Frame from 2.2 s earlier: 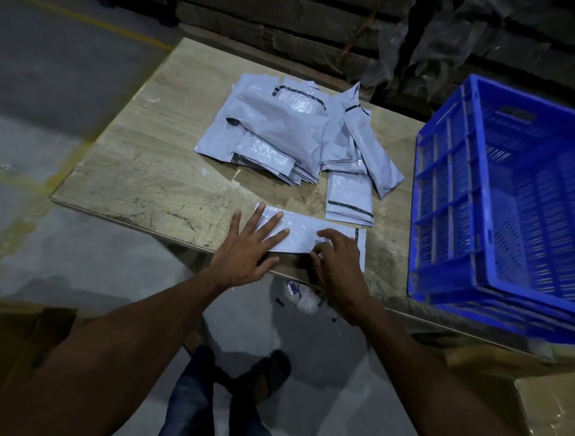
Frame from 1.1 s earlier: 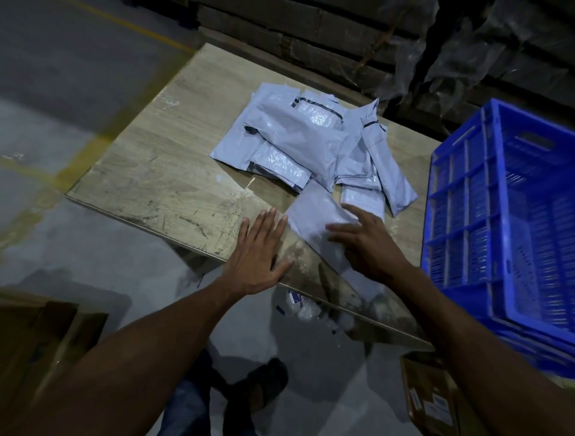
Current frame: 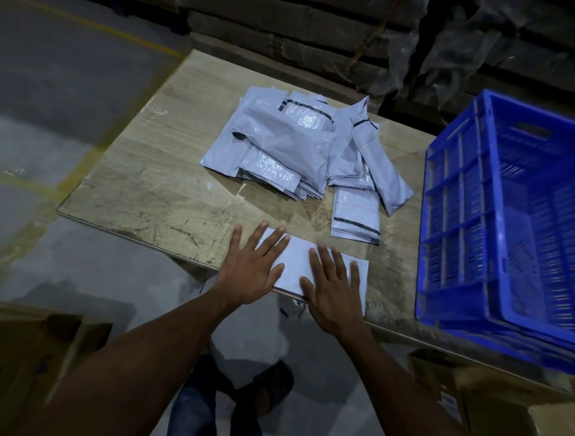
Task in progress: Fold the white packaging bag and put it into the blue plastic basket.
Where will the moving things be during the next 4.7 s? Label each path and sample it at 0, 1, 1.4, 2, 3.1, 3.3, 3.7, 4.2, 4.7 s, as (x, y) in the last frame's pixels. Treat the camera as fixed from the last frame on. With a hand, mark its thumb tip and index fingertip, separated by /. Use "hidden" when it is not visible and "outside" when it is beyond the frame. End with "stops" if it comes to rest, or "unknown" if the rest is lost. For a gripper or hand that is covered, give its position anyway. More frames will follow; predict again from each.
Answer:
white packaging bag: (310, 268) (317, 264) (323, 261) (428, 206) (501, 234) (502, 243) (502, 252) hidden hidden
left hand: (280, 264)/(283, 236) (287, 278)/(286, 239) (271, 262)/(294, 239) (313, 268)/(309, 225) (366, 284)/(370, 229) (366, 284)/(371, 229) (363, 275)/(349, 232) (316, 254)/(304, 230) (316, 251)/(312, 220)
right hand: (306, 278)/(315, 251) (314, 286)/(316, 280) (319, 301)/(303, 292) (434, 225)/(422, 197) (493, 251)/(481, 229) (480, 239)/(483, 212) (519, 207)/(523, 190) (385, 211)/(384, 202) (387, 198)/(386, 177)

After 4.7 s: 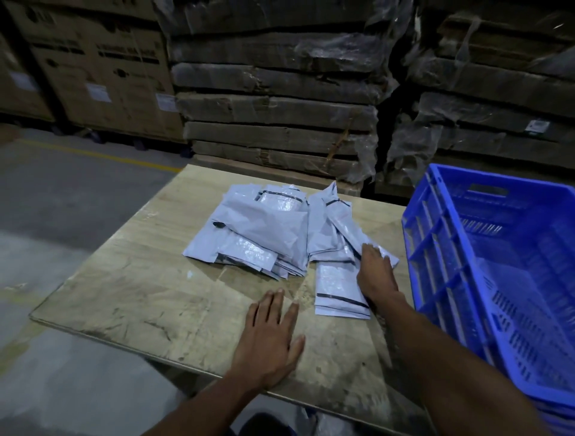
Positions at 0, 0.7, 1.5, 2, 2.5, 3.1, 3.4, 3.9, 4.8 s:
white packaging bag: (358, 238) (301, 345) (300, 352) (302, 353) (296, 355) (298, 354) (299, 352) (306, 351) (305, 352)
left hand: (301, 333)/(295, 299) (240, 362)/(246, 317) (300, 359)/(299, 330) (280, 361)/(277, 325) (273, 355)/(268, 326) (277, 343)/(271, 313) (303, 358)/(300, 338) (290, 358)/(276, 319) (290, 360)/(276, 316)
right hand: (371, 268)/(366, 247) (338, 400)/(314, 358) (311, 357)/(314, 335) (312, 363)/(329, 330) (283, 360)/(290, 334) (321, 359)/(329, 331) (309, 361)/(320, 333) (313, 363)/(327, 325) (308, 388)/(332, 331)

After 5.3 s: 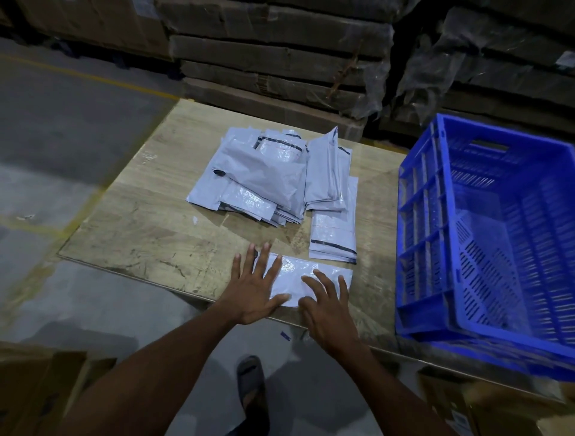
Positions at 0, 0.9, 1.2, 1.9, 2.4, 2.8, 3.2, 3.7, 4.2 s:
white packaging bag: (299, 282) (347, 230) (445, 179) (466, 243) (459, 259) hidden hidden hidden hidden
white packaging bag: (334, 224) (334, 224) (334, 224) (334, 224) (334, 224) (334, 224) (333, 221) (327, 228) (305, 253)
left hand: (287, 293)/(279, 254) (303, 292)/(292, 250) (333, 299)/(337, 251) (341, 299)/(344, 249) (343, 299)/(345, 248) (322, 281)/(309, 249) (288, 277)/(281, 249) (287, 279)/(278, 247) (256, 282)/(271, 257)
right hand: (304, 306)/(306, 310) (365, 262)/(351, 246) (454, 197)/(445, 180) (471, 256)/(458, 241) (458, 239)/(457, 232) (414, 182)/(415, 177) (340, 256)/(338, 250) (317, 266)/(317, 256) (319, 278)/(317, 258)

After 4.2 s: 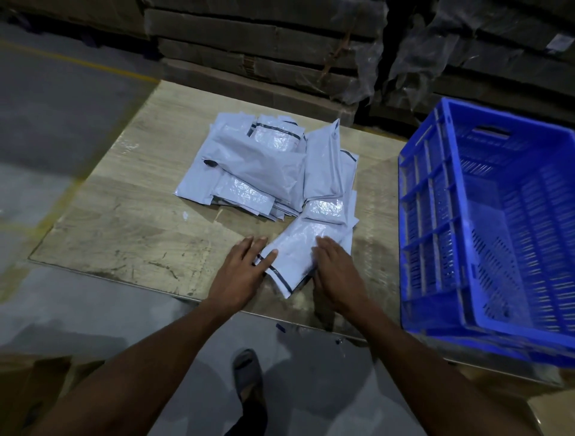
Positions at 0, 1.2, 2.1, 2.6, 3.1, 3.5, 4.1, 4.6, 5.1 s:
white packaging bag: (304, 247) (288, 282) (287, 282) (287, 283) (286, 280) (288, 281) (294, 279) (295, 274) (296, 261)
left hand: (254, 280)/(270, 253) (261, 277)/(265, 261) (269, 286)/(270, 256) (247, 286)/(244, 259) (248, 283)/(245, 256) (268, 287)/(265, 259) (271, 289)/(270, 256) (238, 298)/(257, 259) (257, 290)/(225, 248)
right hand: (321, 274)/(319, 253) (289, 288)/(292, 268) (300, 296)/(315, 266) (261, 291)/(262, 264) (309, 291)/(319, 265) (288, 295)/(295, 263) (289, 315)/(289, 293) (285, 316)/(273, 310) (312, 288)/(289, 277)

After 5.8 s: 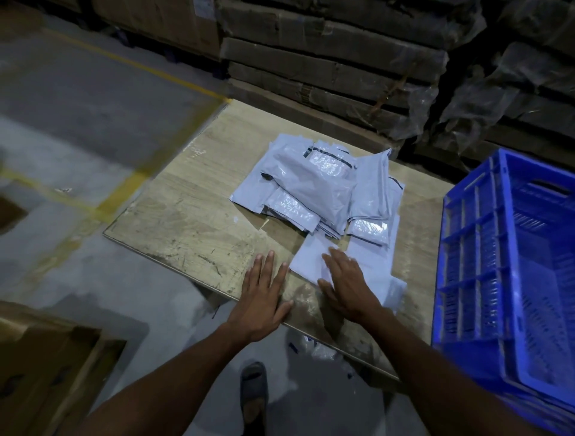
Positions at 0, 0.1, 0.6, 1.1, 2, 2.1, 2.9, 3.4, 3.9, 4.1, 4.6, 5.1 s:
white packaging bag: (346, 274) (341, 285) (331, 300) (324, 297) (329, 298) (328, 298) (341, 295) (460, 244) outside (563, 298) (531, 300) (529, 291)
left hand: (290, 299)/(283, 261) (291, 295)/(285, 262) (298, 300)/(297, 273) (298, 301)/(297, 274) (299, 302)/(297, 273) (301, 301)/(299, 272) (292, 293)/(316, 265) (352, 314)/(341, 270) (377, 320)/(379, 276) stops
right hand: (320, 277)/(326, 259) (310, 291)/(314, 272) (311, 301)/(316, 278) (334, 311)/(348, 284) (337, 319)/(358, 283) (329, 328)/(339, 294) (331, 317)/(322, 313) (453, 256)/(441, 233) outside (547, 299)/(535, 289) (492, 287)/(502, 281) (519, 287)/(514, 268)

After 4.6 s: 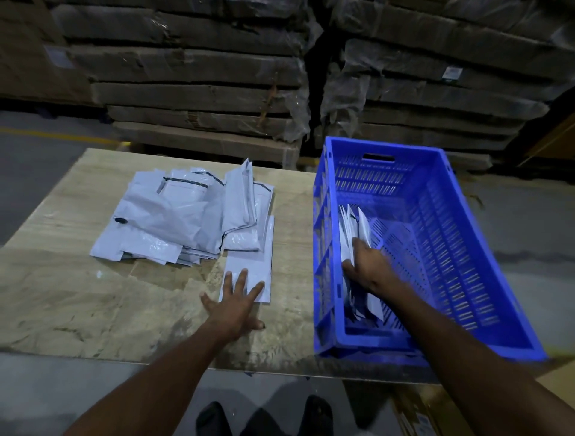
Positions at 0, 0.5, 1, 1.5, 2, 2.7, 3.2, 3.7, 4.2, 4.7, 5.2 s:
white packaging bag: (368, 261) (363, 255) (362, 261) (339, 251) (339, 251) hidden hidden hidden hidden hidden hidden
white packaging bag: (249, 264) (249, 264) (249, 264) (249, 264) (252, 268) (231, 290) (216, 307) (202, 317) stops
left hand: (264, 326)/(262, 281) (263, 326)/(262, 281) (264, 325)/(262, 281) (220, 314)/(209, 295) (204, 315)/(197, 288) (180, 329)/(198, 308) (162, 323)/(175, 298) (204, 323)/(205, 302) (200, 321)/(201, 303) (188, 323)/(193, 298) (171, 327)/(166, 295)
right hand: (345, 259)/(354, 251) (361, 252)/(359, 236) (354, 248)/(360, 228) (265, 213)/(263, 198) (239, 307)/(246, 299) (219, 315)/(217, 300) (216, 332)/(213, 304) (213, 325)/(217, 300) (222, 324)/(217, 302) (206, 321)/(206, 296) (210, 322)/(224, 293)

